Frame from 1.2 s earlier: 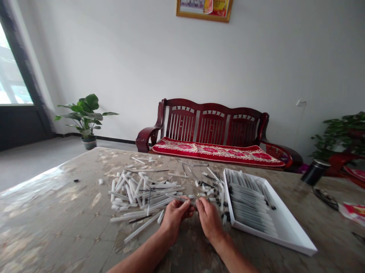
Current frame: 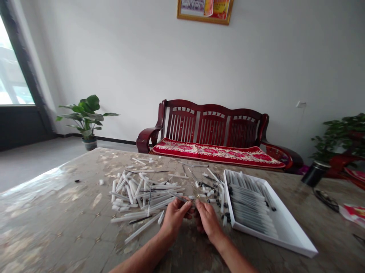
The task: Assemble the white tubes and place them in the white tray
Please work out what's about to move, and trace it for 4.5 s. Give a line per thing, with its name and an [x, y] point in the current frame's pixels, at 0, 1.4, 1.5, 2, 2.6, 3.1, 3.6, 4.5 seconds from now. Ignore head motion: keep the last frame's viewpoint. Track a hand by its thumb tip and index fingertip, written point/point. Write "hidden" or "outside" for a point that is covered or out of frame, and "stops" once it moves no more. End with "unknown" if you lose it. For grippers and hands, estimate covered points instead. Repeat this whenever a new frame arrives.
translucent white pen tube: [190, 202] [198, 201] [198, 201] [200, 205] [198, 204] [250, 191] hidden hidden
left hand: [193, 201]/[189, 203] [191, 207]/[195, 210] [191, 207]/[195, 210] [189, 209]/[192, 210] [190, 205]/[193, 199] [189, 208]/[194, 209] [199, 223]/[202, 227] [201, 239]/[198, 245]
right hand: [197, 197]/[193, 212] [205, 193]/[204, 195] [204, 194]/[204, 196] [204, 200]/[204, 203] [208, 203]/[205, 204] [256, 192]/[252, 192] [227, 191]/[221, 191] [179, 203]/[178, 199]

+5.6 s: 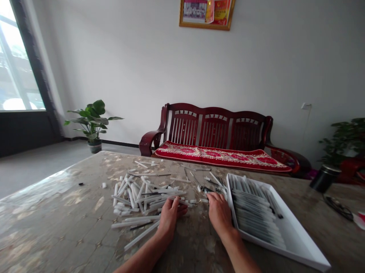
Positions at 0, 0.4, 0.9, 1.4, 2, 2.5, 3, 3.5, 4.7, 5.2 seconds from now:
thin black pen refill: hidden hidden hidden hidden [200, 199] [196, 202] [194, 205] [196, 209] hidden hidden
left hand: [182, 194]/[181, 200] [183, 195]/[181, 199] [183, 195]/[182, 200] [183, 196]/[182, 201] [182, 195]/[181, 200] [178, 198]/[178, 200] [182, 195]/[181, 200] [189, 200]/[186, 203] [185, 201]/[184, 204] [186, 202]/[185, 204]
right hand: [213, 201]/[205, 195] [208, 205]/[203, 201] [215, 183]/[218, 179] [214, 190]/[207, 190] [208, 202]/[200, 199] [206, 209]/[196, 204] [207, 210]/[195, 204] [205, 213]/[195, 199] [205, 225]/[201, 229] [207, 224]/[202, 227]

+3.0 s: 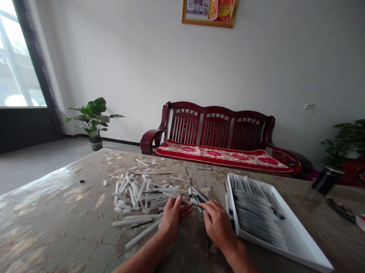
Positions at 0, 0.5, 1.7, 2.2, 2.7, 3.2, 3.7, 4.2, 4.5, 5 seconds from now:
translucent white pen tube: [183, 200] [185, 201] [184, 201] [185, 201] [187, 202] [187, 203] stops
small pen tip: hidden hidden hidden [204, 221] [200, 206] [202, 205] [201, 207] hidden hidden hidden
left hand: [183, 194]/[182, 199] [190, 199]/[187, 202] [186, 200]/[185, 203] [186, 201]/[186, 203] [188, 202]/[188, 202] [190, 201]/[188, 203] [193, 201]/[189, 203] [196, 204]/[192, 205] stops
right hand: [208, 209]/[196, 203] [206, 213]/[197, 198] [206, 224]/[201, 228] [208, 223]/[203, 226] [202, 209]/[199, 205] [204, 208]/[201, 204] [204, 209]/[199, 205] [204, 205]/[198, 204] [203, 206]/[201, 209] [203, 204]/[203, 214]

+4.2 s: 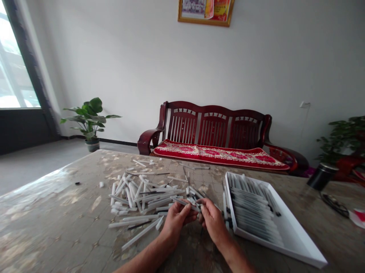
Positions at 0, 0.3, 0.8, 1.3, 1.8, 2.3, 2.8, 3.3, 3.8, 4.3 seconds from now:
translucent white pen tube: [187, 205] [187, 204] [187, 204] [188, 204] [187, 205] [187, 204] [186, 203] [188, 205] [190, 206] [182, 192]
left hand: [193, 204]/[189, 205] [192, 203]/[189, 204] [193, 204]/[190, 206] [192, 204]/[189, 205] [192, 203]/[190, 205] [193, 204]/[190, 205] [192, 203]/[190, 206] [193, 204]/[190, 206] [189, 208]/[192, 202] [186, 200]/[185, 194]
right hand: [201, 205]/[196, 203] [200, 206]/[199, 208] [201, 203]/[200, 213] [200, 205]/[199, 215] [198, 207]/[199, 216] [201, 203]/[201, 218] [198, 205]/[198, 217] [200, 204]/[201, 221] [204, 205]/[207, 222] [207, 203]/[202, 203]

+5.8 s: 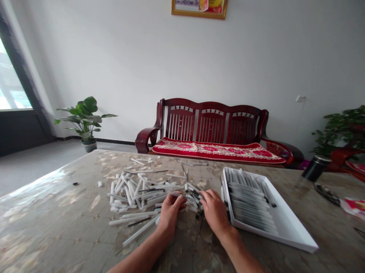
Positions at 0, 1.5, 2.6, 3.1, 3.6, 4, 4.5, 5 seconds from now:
translucent white pen tube: [179, 194] [180, 195] [180, 195] [184, 197] stops
right hand: [203, 200]/[198, 193] [202, 203]/[194, 197] [205, 192]/[205, 195] [201, 196]/[203, 196] [202, 195]/[203, 195] [202, 195]/[203, 195] [202, 195]/[202, 195] [199, 197]/[200, 197]

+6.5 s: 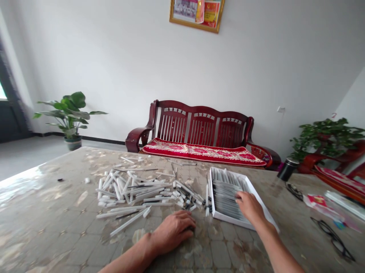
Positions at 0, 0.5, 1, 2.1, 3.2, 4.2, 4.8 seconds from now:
translucent white pen tube: hidden hidden [152, 191] [174, 201] [171, 192] [172, 197] [173, 198]
thin black pen refill: hidden hidden hidden hidden hidden [188, 194] [181, 188]
left hand: [194, 237]/[200, 234] [184, 231]/[188, 228] [158, 220]/[164, 213] [167, 206]/[169, 208] [167, 201]/[169, 201] [166, 201]/[170, 201] [170, 204]/[174, 202]
right hand: [236, 199]/[234, 201] [195, 196]/[190, 197] [161, 191]/[157, 190] [194, 190]/[192, 191] [192, 185]/[188, 186] [195, 193]/[191, 195] [185, 187]/[180, 186]

